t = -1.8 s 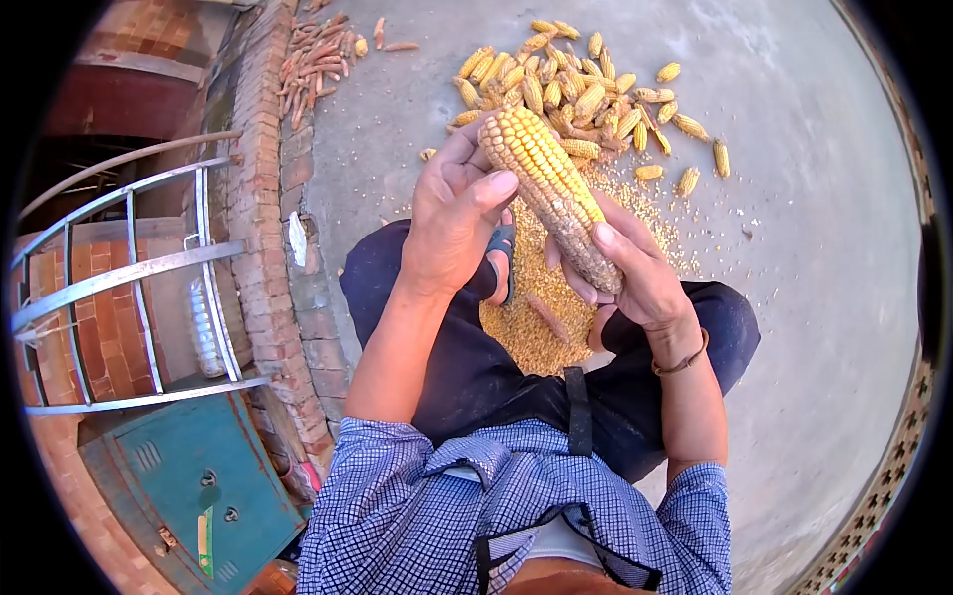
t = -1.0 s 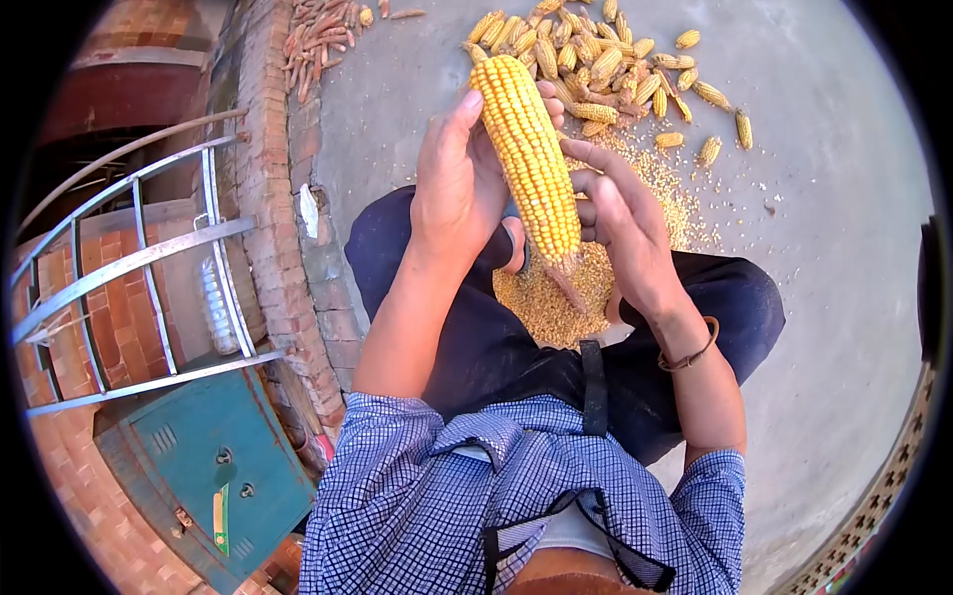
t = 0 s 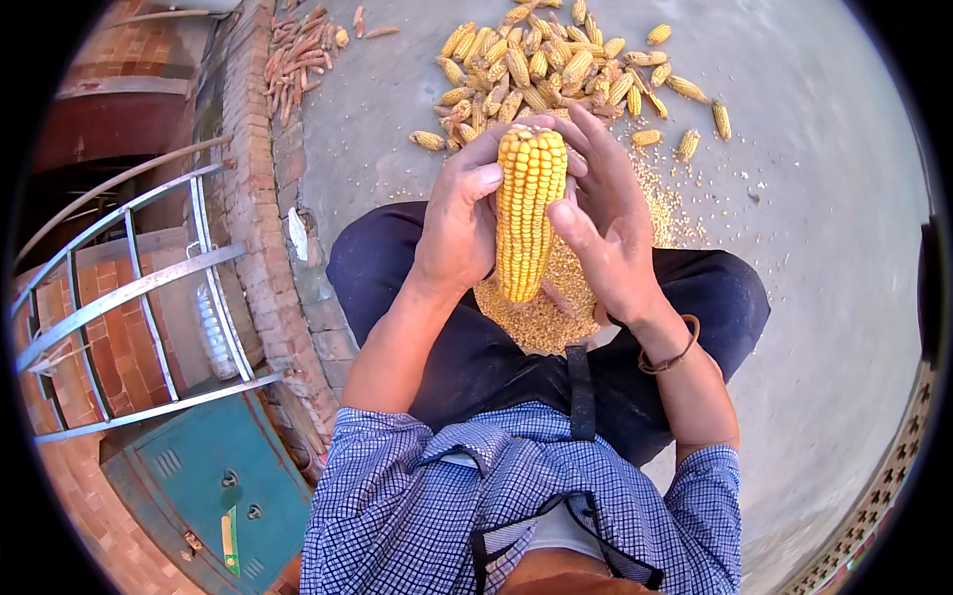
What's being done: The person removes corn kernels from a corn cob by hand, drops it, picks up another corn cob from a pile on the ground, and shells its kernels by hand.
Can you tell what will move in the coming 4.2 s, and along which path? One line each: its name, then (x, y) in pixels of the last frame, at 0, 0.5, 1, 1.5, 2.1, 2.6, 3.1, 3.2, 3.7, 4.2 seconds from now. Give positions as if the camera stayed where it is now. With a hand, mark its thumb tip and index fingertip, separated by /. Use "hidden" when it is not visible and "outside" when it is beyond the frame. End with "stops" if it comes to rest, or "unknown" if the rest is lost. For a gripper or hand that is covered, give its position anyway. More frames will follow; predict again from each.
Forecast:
large yellow corn cob: (527, 208) (543, 198) (537, 213) (533, 212) (526, 229) (527, 226) stops
left hand: (495, 169)/(553, 125) (510, 216)/(551, 120) (498, 188)/(544, 148) (487, 153)/(536, 141) (477, 140)/(518, 145) (490, 143)/(530, 158) (475, 138)/(528, 139) (478, 147)/(526, 137) (495, 170)/(545, 146) (498, 167)/(543, 159)
right hand: (546, 207)/(573, 113) (511, 246)/(529, 157) (505, 258)/(530, 172) (519, 249)/(532, 188) (515, 260)/(509, 210) (512, 265)/(518, 209) (509, 263)/(527, 195) (509, 260)/(528, 195) (511, 255)/(528, 188) (512, 264)/(530, 192)

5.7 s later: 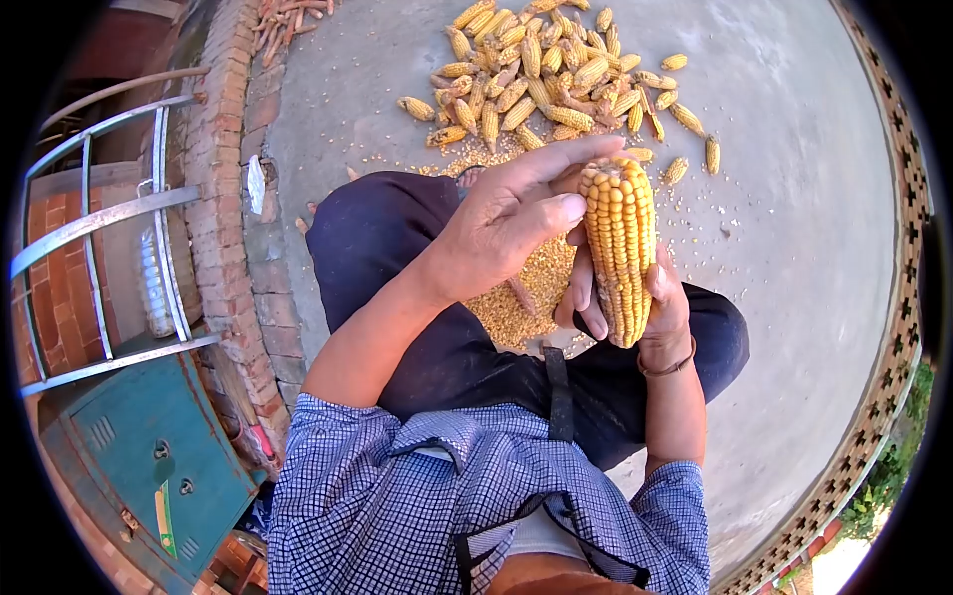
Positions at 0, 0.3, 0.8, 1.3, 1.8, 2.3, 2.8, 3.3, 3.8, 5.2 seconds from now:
large yellow corn cob: (619, 245) (605, 262) (607, 251) (607, 255) (600, 254) (590, 244) (598, 248) (585, 246) (586, 244) (577, 242)
left hand: (572, 209)/(616, 144) (577, 241)/(633, 171) (586, 263)/(653, 204) (609, 220)/(643, 206) (592, 201)/(628, 207) (586, 169)/(619, 196) (581, 157)/(623, 179) (594, 174)/(612, 194) (597, 169)/(618, 180) (574, 146)/(603, 165)
right hand: (658, 272)/(575, 228) (644, 277)/(560, 250) (584, 296)/(577, 206) (581, 278)/(574, 217) (570, 270)/(575, 213) (562, 261)/(570, 218) (580, 252)/(566, 219) (559, 246)/(560, 218) (554, 260)/(570, 206) (548, 278)/(589, 195)

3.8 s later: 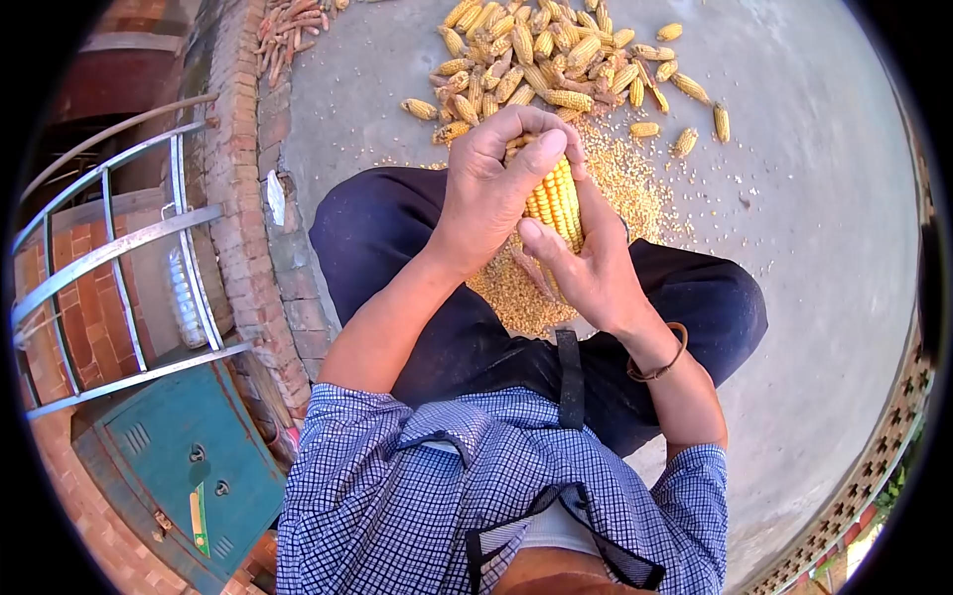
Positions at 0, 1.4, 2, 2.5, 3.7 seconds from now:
left hand: (546, 132)/(575, 141) (520, 114)/(555, 128) (528, 115)/(568, 123) (520, 105)/(564, 113) (547, 123)/(573, 127)
right hand: (522, 230)/(540, 177) (517, 249)/(554, 162) (527, 236)/(574, 153) (524, 238)/(575, 157) (521, 236)/(576, 147)

